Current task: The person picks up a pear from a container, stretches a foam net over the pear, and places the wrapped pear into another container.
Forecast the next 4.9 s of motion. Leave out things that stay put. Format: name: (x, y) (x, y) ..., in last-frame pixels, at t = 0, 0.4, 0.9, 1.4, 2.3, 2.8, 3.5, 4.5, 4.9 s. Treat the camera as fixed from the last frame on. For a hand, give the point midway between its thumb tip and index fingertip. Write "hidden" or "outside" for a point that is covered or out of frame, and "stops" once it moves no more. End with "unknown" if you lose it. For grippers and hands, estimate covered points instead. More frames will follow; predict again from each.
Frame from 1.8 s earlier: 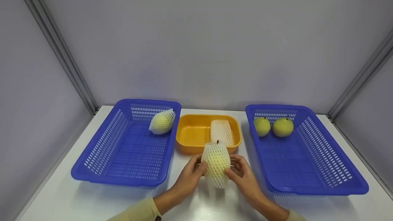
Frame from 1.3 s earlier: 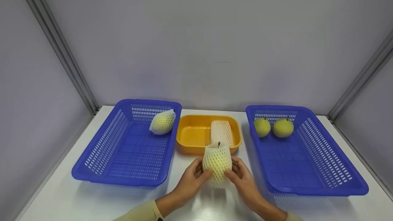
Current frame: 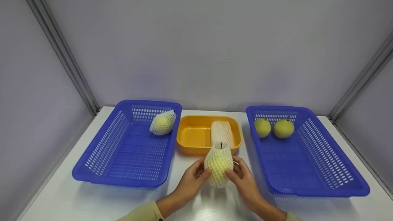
yellow pear in white foam net: (219, 164) (218, 164) (218, 164) (218, 166) (217, 175) (218, 170) (212, 168) (181, 135) (155, 114)
left hand: (210, 160) (208, 159) (210, 160) (212, 161) (213, 171) (214, 164) (212, 164) (183, 132) (157, 112)
right hand: (227, 160) (229, 160) (227, 160) (224, 162) (222, 171) (224, 165) (223, 159) (186, 177) (170, 181)

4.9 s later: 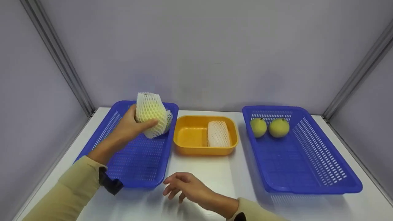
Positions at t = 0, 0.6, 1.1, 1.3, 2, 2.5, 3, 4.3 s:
yellow pear in white foam net: (151, 115) (132, 108) (133, 109) (136, 109) (143, 118) (141, 119) (139, 120) (138, 120)
left hand: (153, 113) (134, 106) (134, 110) (135, 110) (142, 117) (140, 119) (137, 115) (184, 109)
right hand: (167, 181) (162, 179) (162, 180) (163, 180) (163, 181) (163, 181) (163, 179) (269, 87)

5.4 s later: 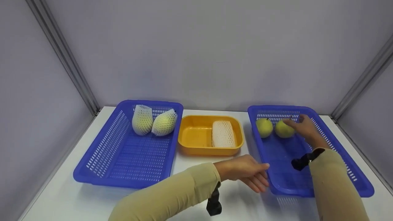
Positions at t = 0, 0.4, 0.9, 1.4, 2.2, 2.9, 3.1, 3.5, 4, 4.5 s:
yellow pear: (285, 129) (285, 128) (285, 130) (284, 130) (296, 118) (280, 121) (265, 129) (241, 149) (223, 165) (216, 185)
left hand: (268, 172) (269, 173) (269, 173) (269, 173) (267, 173) (235, 130) (227, 122) (227, 147) (223, 159) (215, 180)
right hand: (292, 116) (284, 123) (284, 124) (281, 123) (291, 111) (276, 115) (263, 123) (240, 141) (227, 154) (218, 177)

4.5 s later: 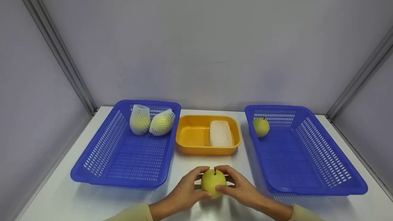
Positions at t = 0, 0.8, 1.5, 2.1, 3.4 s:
left hand: (212, 179) (212, 176) (195, 151) (197, 146) (197, 146)
right hand: (215, 175) (215, 174) (216, 174) (215, 175) (223, 111)

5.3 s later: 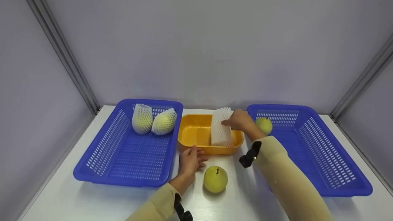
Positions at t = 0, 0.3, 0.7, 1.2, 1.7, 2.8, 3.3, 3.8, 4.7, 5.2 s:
white foam net sleeve: (222, 127) (221, 123) (214, 115) (212, 133) (215, 159) (216, 154) (219, 163) (215, 174) stops
left hand: (199, 146) (199, 147) (199, 146) (199, 138) (206, 145) (205, 147) (205, 158) (204, 167) (217, 171) (216, 173)
right hand: (226, 124) (226, 120) (221, 118) (215, 138) (215, 155) (224, 149) (227, 157) (225, 167) (221, 171) (218, 174)

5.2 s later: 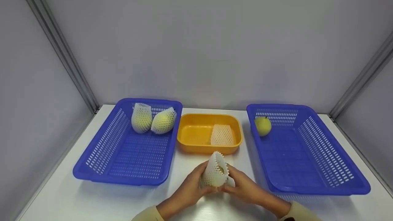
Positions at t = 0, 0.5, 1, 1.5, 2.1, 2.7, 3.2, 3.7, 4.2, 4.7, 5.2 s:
yellow pear: (215, 175) (215, 177) (214, 178) (215, 178) (217, 159) (220, 145) (221, 145) (222, 141) stops
white foam net sleeve: (216, 171) (215, 174) (214, 175) (215, 176) (217, 159) (220, 144) (221, 144) (222, 141) stops
left hand: (215, 172) (210, 175) (214, 172) (213, 174) (213, 152) (214, 139) (213, 139) (213, 140) (211, 137) (212, 139) (210, 136)
right hand: (217, 173) (217, 177) (216, 172) (216, 173) (221, 154) (227, 142) (228, 142) (232, 141) (232, 141) (228, 142) (232, 140)

